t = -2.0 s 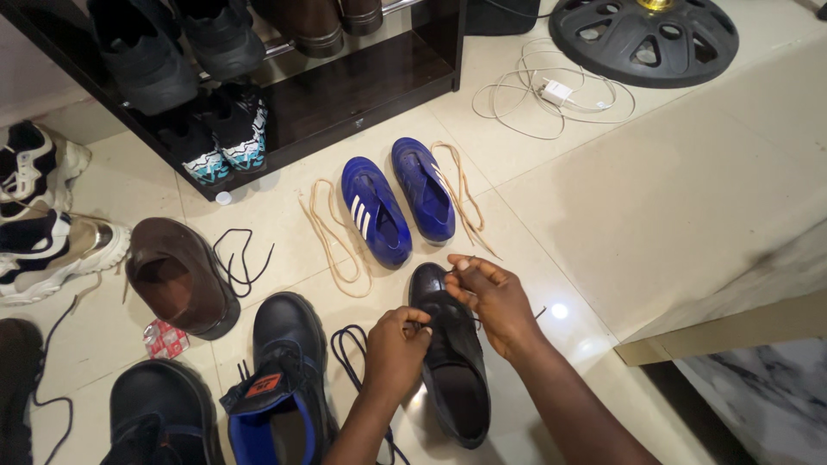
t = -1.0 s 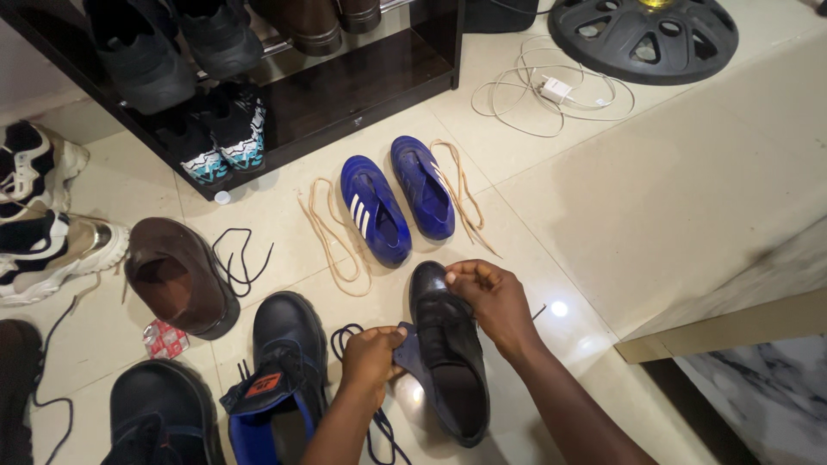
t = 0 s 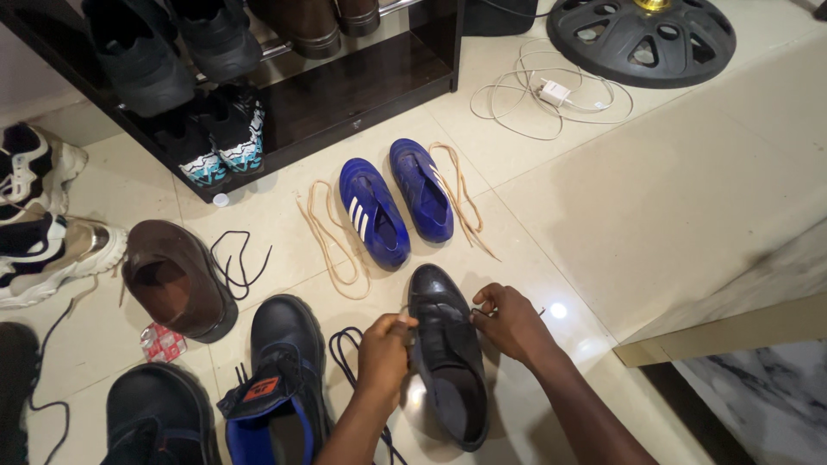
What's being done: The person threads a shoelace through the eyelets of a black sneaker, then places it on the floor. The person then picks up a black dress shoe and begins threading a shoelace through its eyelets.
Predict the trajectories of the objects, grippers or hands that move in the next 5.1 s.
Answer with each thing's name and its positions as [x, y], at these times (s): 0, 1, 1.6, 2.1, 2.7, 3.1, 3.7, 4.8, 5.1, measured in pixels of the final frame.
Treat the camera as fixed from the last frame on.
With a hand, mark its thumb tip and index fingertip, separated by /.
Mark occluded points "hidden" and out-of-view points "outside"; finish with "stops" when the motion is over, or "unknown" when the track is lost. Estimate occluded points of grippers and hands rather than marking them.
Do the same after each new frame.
thin black shoelace: [446, 319] [447, 318] [445, 318] [433, 317] [397, 324] [389, 320] [418, 314] [397, 325] [391, 314]
left hand: [406, 315]/[420, 324] [446, 330]/[424, 330] [434, 338]/[407, 324] [399, 309]/[406, 312] [339, 297]/[307, 311] [456, 321]/[456, 312] [408, 300]/[416, 294] [370, 338]/[369, 333] [463, 326]/[460, 304]
right hand: [472, 316]/[481, 303] [476, 304]/[493, 342] [482, 308]/[489, 338] [449, 348]/[470, 349] [486, 332]/[476, 316] [485, 337]/[469, 324] [487, 337]/[471, 324] [485, 339]/[464, 305] [486, 342]/[467, 311]

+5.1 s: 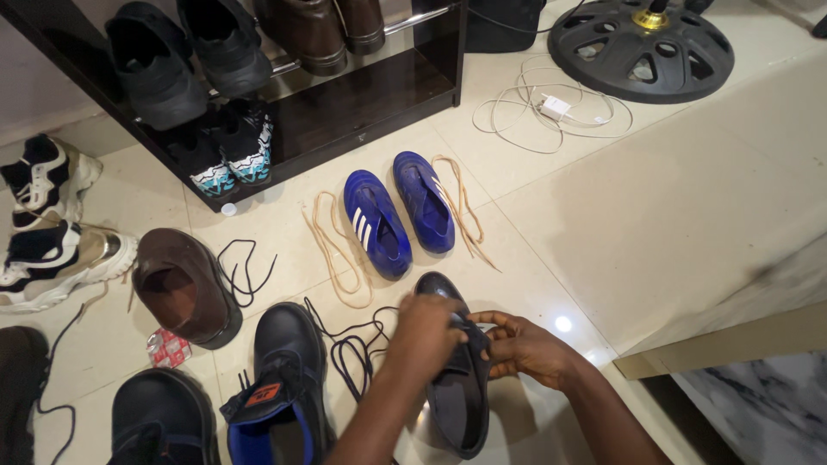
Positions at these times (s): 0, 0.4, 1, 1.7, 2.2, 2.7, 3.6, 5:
black leather dress shoe: [455, 363] [459, 364] [462, 365] [459, 359] [456, 361] [450, 358] [458, 359] [447, 337]
thin black shoelace: [392, 323] [397, 321] [398, 320] [451, 319] [466, 330] [459, 328] [460, 335] [442, 309]
left hand: [463, 338]/[460, 316] [459, 329]/[459, 328] [458, 330]/[455, 331] [455, 324]/[446, 312] [446, 342]/[444, 329] [458, 347]/[455, 338] [458, 347]/[454, 338] [482, 349]/[472, 348]
right hand: [485, 354]/[467, 322] [476, 349]/[467, 335] [472, 346]/[468, 337] [516, 298]/[506, 296] [494, 297]/[484, 295] [472, 340]/[469, 334] [471, 337]/[471, 315] [481, 332]/[488, 322]

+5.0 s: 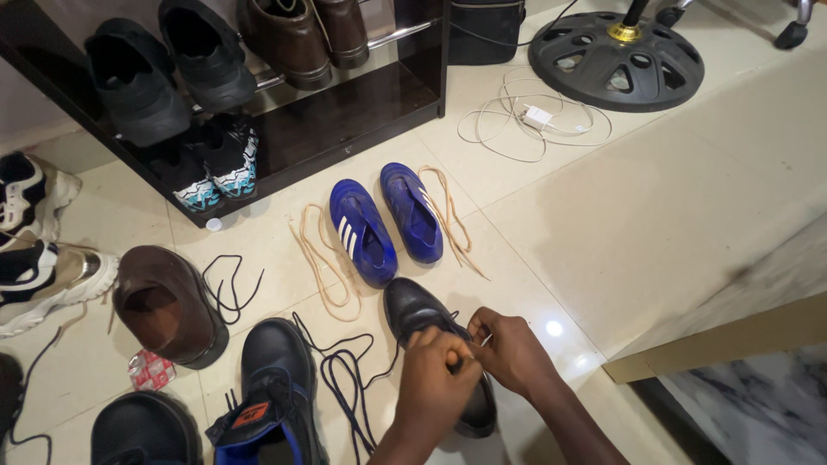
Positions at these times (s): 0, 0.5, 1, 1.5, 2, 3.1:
thin black shoelace: [430, 325] [421, 330] [423, 331] [451, 336] [451, 338] [470, 354]
left hand: [471, 364]/[461, 363] [505, 384]/[496, 383] [512, 388]/[504, 385] [444, 369]/[437, 305] [428, 360]/[428, 312] [468, 354]/[445, 319]
right hand: [469, 347]/[476, 337] [479, 343]/[467, 325] [453, 348]/[457, 323] [462, 339]/[458, 328] [461, 345]/[461, 335] [496, 373]/[498, 367]

